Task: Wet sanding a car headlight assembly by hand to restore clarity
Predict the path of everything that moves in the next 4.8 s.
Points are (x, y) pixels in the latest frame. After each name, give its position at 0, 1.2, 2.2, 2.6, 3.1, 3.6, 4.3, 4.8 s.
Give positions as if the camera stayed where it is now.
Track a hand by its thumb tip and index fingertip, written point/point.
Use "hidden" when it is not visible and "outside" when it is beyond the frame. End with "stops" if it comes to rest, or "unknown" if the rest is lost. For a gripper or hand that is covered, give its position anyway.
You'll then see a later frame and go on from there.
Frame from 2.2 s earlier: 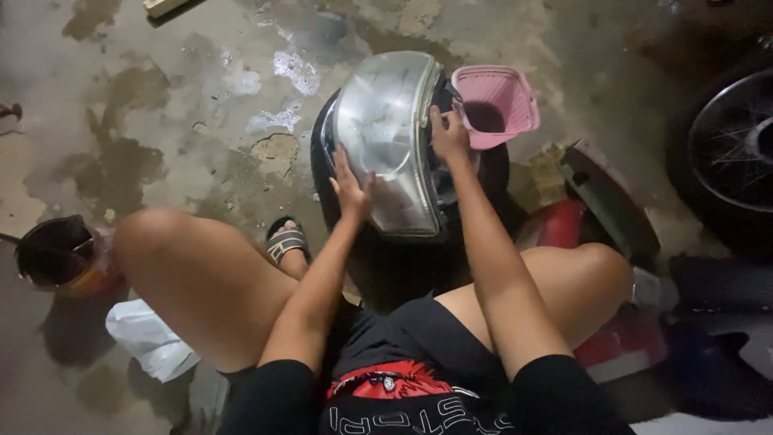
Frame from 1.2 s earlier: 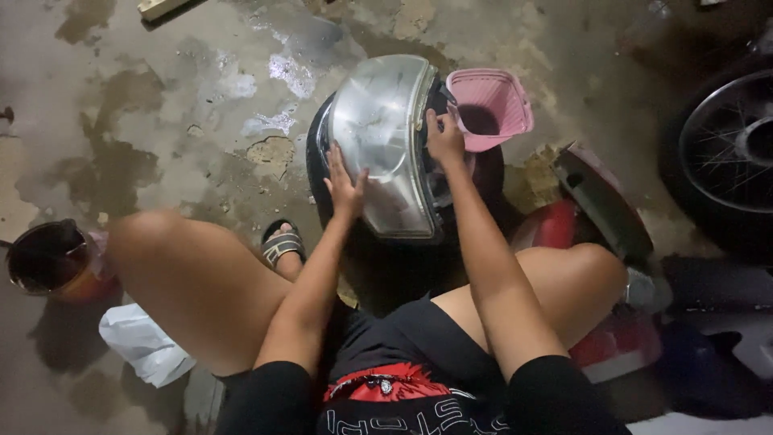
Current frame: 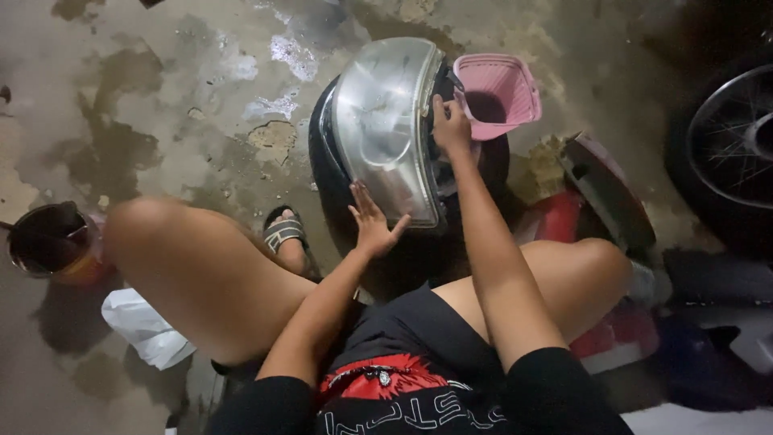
left hand: (411, 218)/(362, 183) (398, 198)/(356, 181) (390, 189)/(347, 160) (394, 194)/(349, 165) (392, 188)/(349, 163) (380, 145)/(348, 115) (418, 185)/(403, 141) (413, 169)/(391, 130)

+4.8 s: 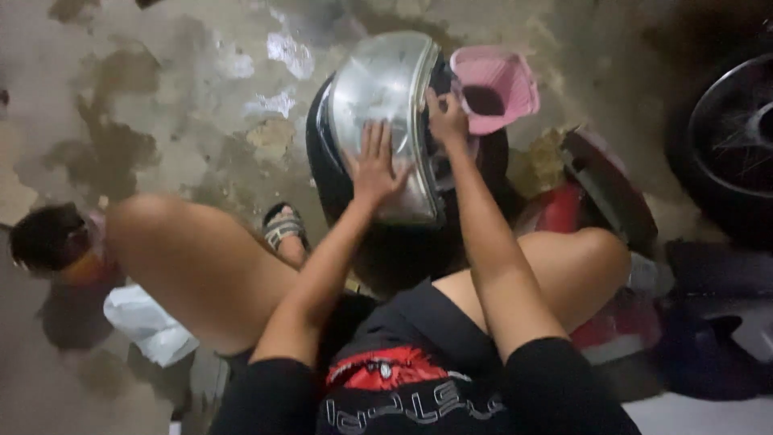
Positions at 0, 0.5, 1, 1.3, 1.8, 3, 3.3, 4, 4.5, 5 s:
left hand: (413, 164)/(391, 124) (426, 187)/(400, 141) (438, 203)/(410, 156) (433, 196)/(406, 149) (430, 198)/(405, 149) (434, 153)/(397, 96) (431, 223)/(406, 164) (429, 204)/(404, 152) (432, 204)/(403, 157) (432, 233)/(404, 190)

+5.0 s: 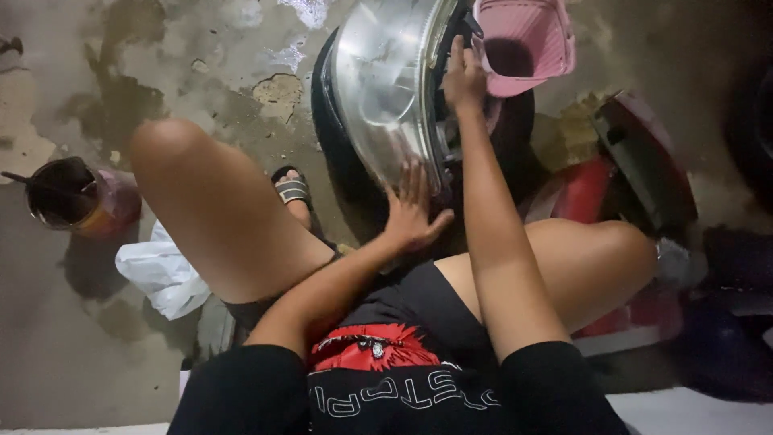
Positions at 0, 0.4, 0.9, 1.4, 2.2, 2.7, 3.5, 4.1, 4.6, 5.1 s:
small dark sandpaper piece: hidden (406, 170) (371, 133) (393, 159) (372, 128) (385, 151) (386, 153) (396, 162) (382, 119) (402, 147)
left hand: (450, 215)/(422, 168) (447, 211)/(419, 168) (423, 164)/(381, 127) (440, 199)/(405, 155) (415, 158)/(384, 124) (434, 195)/(399, 152) (433, 184)/(393, 149) (444, 203)/(406, 159) (434, 157)/(394, 115) (449, 193)/(415, 147)
right hand: (460, 43)/(450, 61) (457, 51)/(448, 74) (454, 49)/(449, 74) (459, 49)/(452, 72) (460, 55)/(453, 78) (465, 54)/(459, 76) (472, 57)/(475, 56) (472, 46)/(477, 41) (469, 55)/(464, 68) (469, 49)/(464, 66)

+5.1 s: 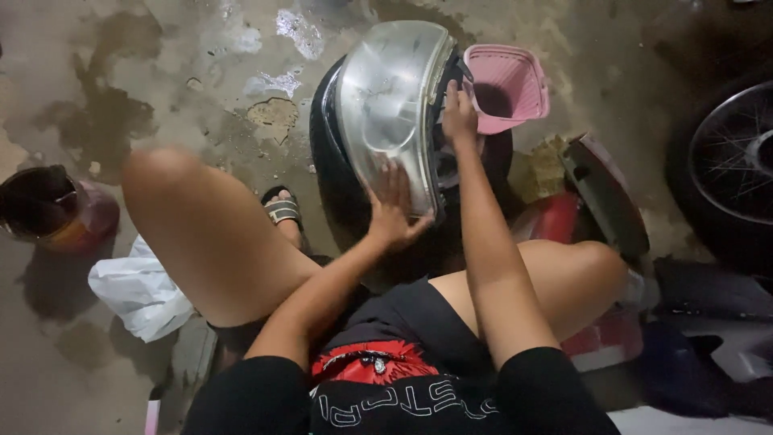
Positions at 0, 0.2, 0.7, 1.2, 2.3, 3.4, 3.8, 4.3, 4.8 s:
small dark sandpaper piece: (390, 170) (383, 146) (368, 137) (382, 157) (378, 185) (359, 185) (344, 154) (363, 96) (352, 83)
left hand: (432, 215)/(403, 171) (428, 185)/(397, 140) (416, 168)/(381, 132) (427, 197)/(396, 151) (423, 210)/(388, 176) (411, 215)/(364, 178) (392, 173)/(349, 145) (387, 115)/(370, 96) (379, 97)/(356, 86)
right hand: (454, 86)/(447, 100) (452, 83)/(446, 101) (451, 85)/(445, 105) (452, 89)/(446, 107) (453, 88)/(447, 108) (449, 90)/(447, 107) (441, 92)/(452, 109) (428, 124)/(459, 140) (481, 140)/(486, 150)

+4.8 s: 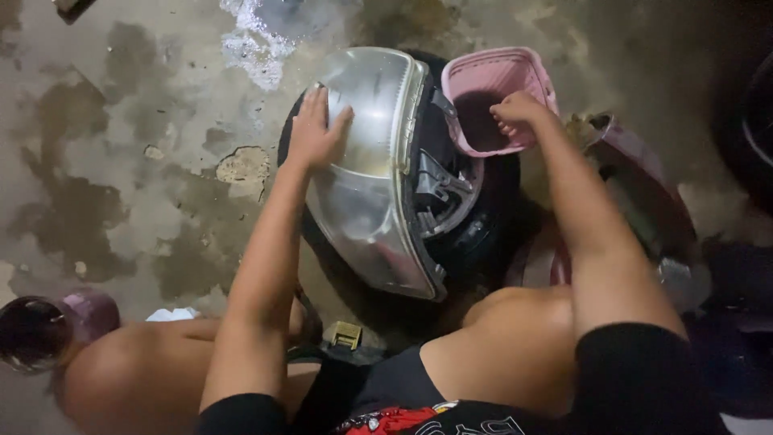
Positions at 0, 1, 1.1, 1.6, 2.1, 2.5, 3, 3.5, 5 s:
small dark sandpaper piece: (318, 91) (354, 160) (355, 163) (376, 84) (381, 111) (363, 148) (363, 137) (356, 175) (381, 116)
left hand: (351, 105)/(326, 88) (390, 198)/(368, 151) (391, 208)/(369, 160) (406, 108)/(383, 78) (410, 157)/(395, 112) (396, 201)/(381, 149) (389, 175)/(378, 138) (390, 223)/(369, 172) (417, 170)/(399, 115)
right hand: (490, 112)/(497, 122) (357, 110)/(363, 109) (370, 93)/(378, 87) (408, 107)/(406, 77) (454, 79)/(459, 87) (453, 131)/(465, 143) (379, 121)/(386, 151) (406, 107)/(421, 88) (421, 95)/(430, 77)

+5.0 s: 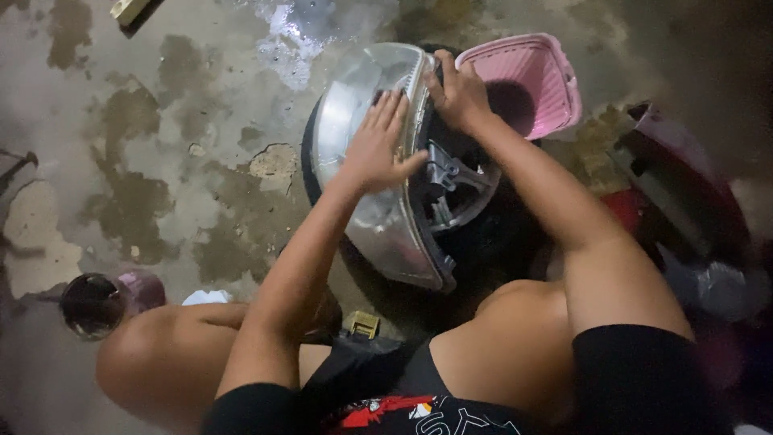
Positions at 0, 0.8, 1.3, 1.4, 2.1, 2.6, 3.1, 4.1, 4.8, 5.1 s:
small dark sandpaper piece: (385, 99) (391, 102) (399, 71) (401, 73) (383, 128) (380, 124) (412, 63) (386, 118) (362, 125) (347, 159)
left hand: (424, 152)/(404, 96) (423, 143)/(409, 97) (437, 106)/(417, 65) (439, 116)/(420, 66) (423, 190)/(403, 127) (421, 177)/(401, 120) (453, 90)/(430, 61) (425, 162)/(403, 114) (405, 178)/(381, 120) (392, 219)/(368, 157)
right hand: (428, 74)/(438, 54) (432, 82)/(439, 66) (502, 138)/(513, 138) (497, 134)/(511, 137) (407, 108)/(417, 125) (405, 75)/(415, 71) (440, 81)/(439, 73) (438, 73)/(437, 66) (439, 64)/(436, 58) (470, 50)/(480, 58)

